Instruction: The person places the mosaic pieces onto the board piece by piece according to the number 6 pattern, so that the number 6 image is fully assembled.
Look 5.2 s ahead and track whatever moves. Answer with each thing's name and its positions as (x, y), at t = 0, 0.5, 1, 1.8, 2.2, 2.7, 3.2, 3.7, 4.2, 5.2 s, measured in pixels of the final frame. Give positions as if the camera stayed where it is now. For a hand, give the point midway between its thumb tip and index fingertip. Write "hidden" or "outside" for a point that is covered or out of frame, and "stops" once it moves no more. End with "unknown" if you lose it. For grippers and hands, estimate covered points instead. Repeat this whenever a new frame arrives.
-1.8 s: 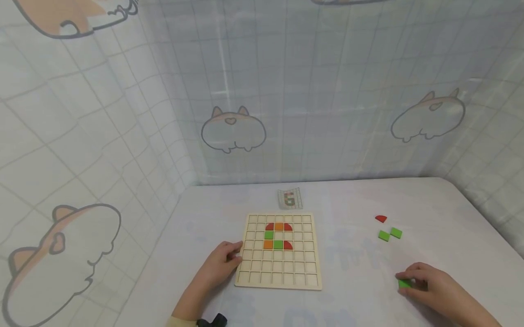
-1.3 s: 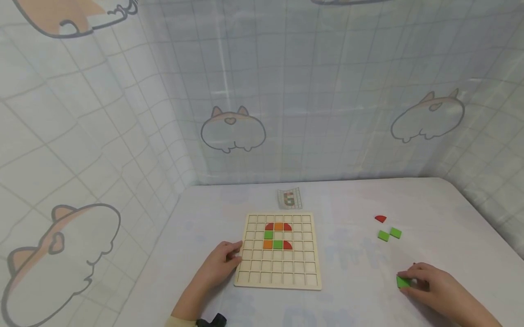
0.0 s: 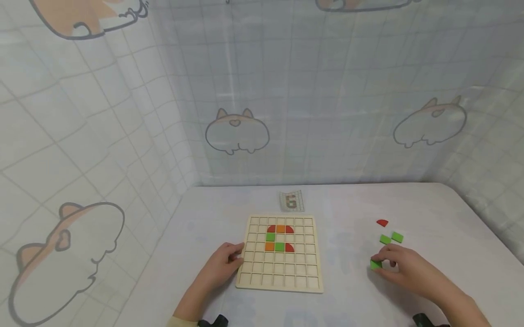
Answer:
green square tile: (376, 264) (346, 255) (320, 252) (298, 254) (292, 255) stops
right hand: (367, 271) (339, 261) (312, 257) (288, 259) (283, 260) (280, 262) (281, 262) (311, 251) (339, 254) (390, 268)

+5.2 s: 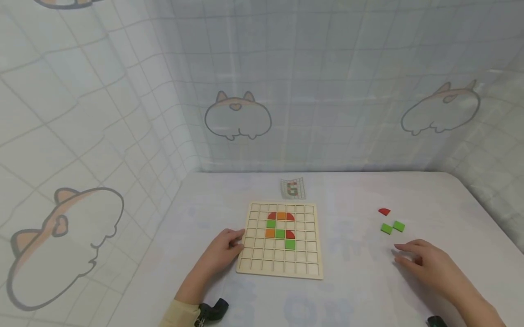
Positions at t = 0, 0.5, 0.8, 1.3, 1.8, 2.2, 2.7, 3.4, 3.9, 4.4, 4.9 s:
red quarter-circle tile: (420, 265) (420, 265) (420, 262) (417, 261) (417, 263) (416, 262) (415, 266) (411, 265) (401, 260) (373, 249) (345, 246)
right hand: (390, 259) (415, 266) (415, 267) (409, 267) (411, 268) (407, 267) (409, 273) (403, 273) (392, 266) (366, 256) (338, 253)

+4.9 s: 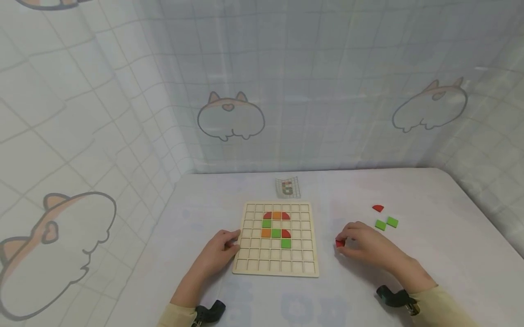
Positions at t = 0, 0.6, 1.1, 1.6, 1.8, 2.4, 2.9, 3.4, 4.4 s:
red quarter-circle tile: (340, 243) (307, 244) (290, 250) (286, 253) stops
right hand: (334, 251) (299, 251) (281, 258) (276, 262) (276, 261) (275, 260) (277, 258) (301, 244) (351, 229)

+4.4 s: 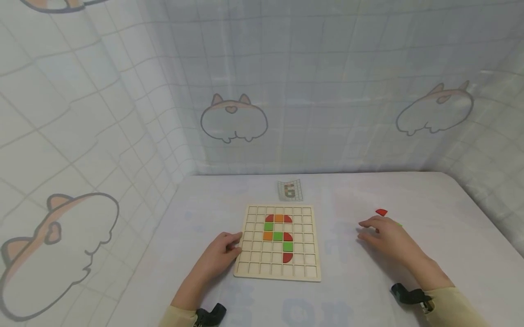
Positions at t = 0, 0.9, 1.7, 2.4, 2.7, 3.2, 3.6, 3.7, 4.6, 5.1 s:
green square tile: hidden (383, 229) (383, 229) (359, 226) (342, 229) (324, 234) (315, 238) (310, 239) (286, 248) (278, 254)
right hand: (354, 233) (377, 233) (377, 235) (353, 230) (335, 234) (317, 241) (307, 244) (302, 245) (277, 254) (269, 259)

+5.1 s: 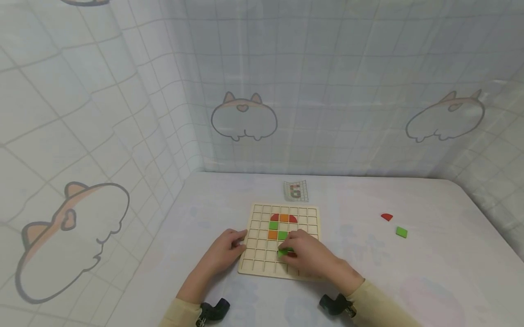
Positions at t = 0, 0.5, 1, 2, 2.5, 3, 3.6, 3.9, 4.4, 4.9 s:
right hand: (273, 258) (273, 260) (272, 260) (271, 260) (270, 260) (276, 254) (307, 237) (331, 228) (364, 218) (378, 218)

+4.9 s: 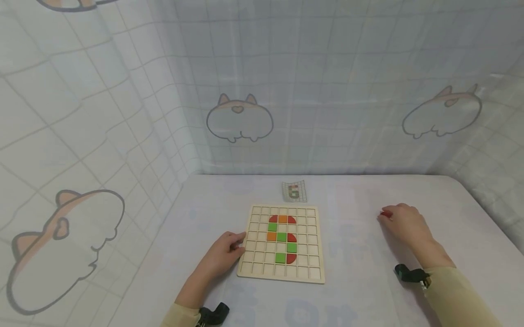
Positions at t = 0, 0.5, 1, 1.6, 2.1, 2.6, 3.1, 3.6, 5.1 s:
red quarter-circle tile: (386, 214) (385, 215) (385, 214) (384, 213) (387, 214) (382, 215) (367, 213) (344, 216) (282, 246)
right hand: (377, 217) (377, 218) (376, 217) (377, 217) (380, 218) (378, 219) (362, 218) (339, 220) (275, 252)

